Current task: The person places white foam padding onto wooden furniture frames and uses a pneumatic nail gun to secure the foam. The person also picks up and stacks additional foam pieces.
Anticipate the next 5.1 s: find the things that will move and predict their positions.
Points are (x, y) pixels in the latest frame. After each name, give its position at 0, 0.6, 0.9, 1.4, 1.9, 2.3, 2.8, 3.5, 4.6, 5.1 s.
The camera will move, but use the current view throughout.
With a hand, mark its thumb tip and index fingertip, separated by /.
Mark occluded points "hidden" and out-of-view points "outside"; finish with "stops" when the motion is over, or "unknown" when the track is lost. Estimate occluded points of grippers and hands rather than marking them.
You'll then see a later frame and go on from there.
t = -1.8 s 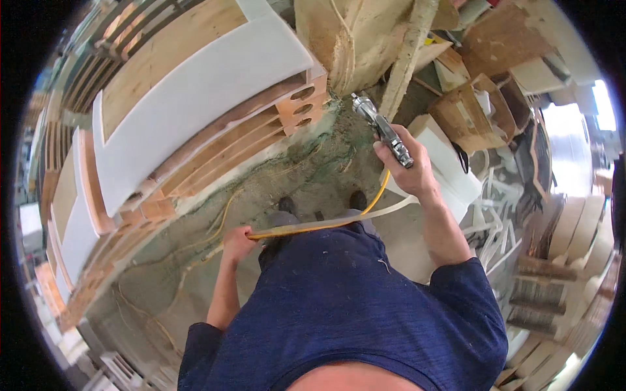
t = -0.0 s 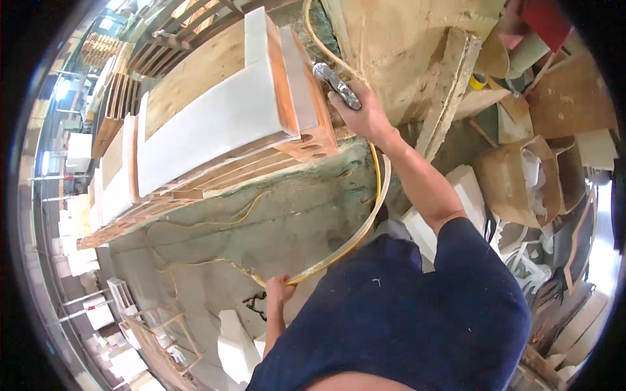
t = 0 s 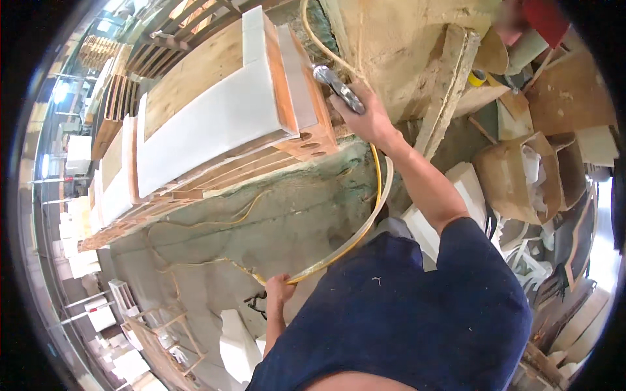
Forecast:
metal pneumatic gun: (338, 89) (357, 114) (381, 177) (359, 179) (374, 128) (346, 98) (346, 76) hidden hidden hidden
yellow and clear twin hose: (337, 255) (343, 265) (342, 266) (348, 260) (359, 252) (368, 247) (369, 168) (344, 205) stops
bundle of white foam strips: (428, 221) (428, 221) (428, 221) (428, 221) (428, 221) (428, 221) (428, 221) (428, 221) (482, 232) (468, 264)
left hand: (296, 280)/(290, 280) (300, 285)/(294, 286) (296, 283)/(291, 283) (296, 283)/(290, 282) (300, 279)/(296, 277) (343, 252)/(337, 249) (341, 235)/(334, 226) (303, 271)/(301, 266) (410, 270)/(406, 260) (457, 260)/(453, 245)
right hand: (335, 101)/(342, 97) (355, 131)/(359, 122) (380, 193)/(383, 176) (359, 198)/(359, 179) (361, 133)/(366, 122) (339, 98)/(343, 84) (334, 76)/(344, 72) (401, 289)/(407, 287) (466, 234)/(479, 225) (483, 279)/(486, 258)

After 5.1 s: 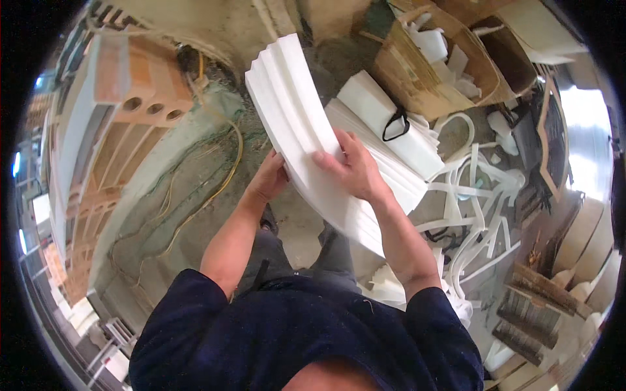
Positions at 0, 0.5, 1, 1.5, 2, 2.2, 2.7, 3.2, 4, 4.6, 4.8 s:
bundle of white foam strips: (311, 152) (205, 195) (202, 274) (220, 315) (184, 351) (152, 362) (136, 321) (127, 303) (101, 295) (95, 284) (96, 284)
single white foam strip: (377, 156) (377, 156) (352, 148) (303, 163) (132, 367) (145, 376) (60, 295) (70, 276) (69, 243) (63, 227) (61, 228)
left hand: (287, 150)/(299, 139) (183, 182)/(192, 167) (203, 301)/(184, 283) (208, 355)/(184, 339) outside/(151, 382) (99, 358)/(84, 343) (79, 286)/(71, 283) (85, 270)/(80, 257) (83, 240)/(80, 232) (77, 225)/(75, 217) (76, 224)/(75, 216)
right hand: (314, 155)/(326, 128) (212, 202)/(209, 188) (349, 158)/(354, 144) (287, 170)/(299, 156) (151, 361)/(157, 362) (150, 364)/(157, 368) (87, 280)/(88, 279) (64, 242)/(62, 233) (84, 201)/(86, 194) (82, 185)/(85, 179) (79, 186)/(82, 181)

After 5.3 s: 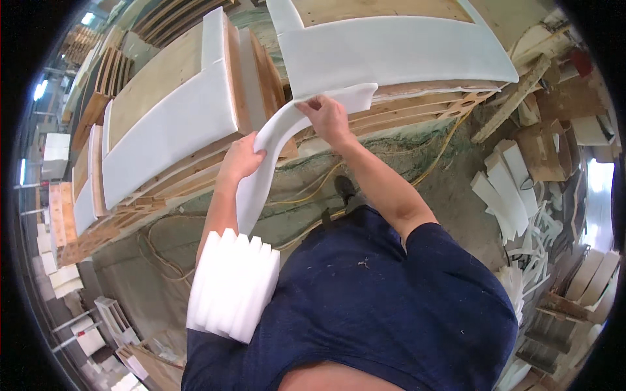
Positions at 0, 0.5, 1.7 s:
bundle of white foam strips: (233, 285) (229, 284) (270, 292)
single white foam strip: (274, 135) (280, 127) (258, 174)
left hand: (263, 151)/(261, 140) (271, 155)/(269, 142) (251, 226)/(248, 215)
right hand: (300, 108)/(311, 110) (343, 116)/(334, 118) (238, 186)/(223, 150)

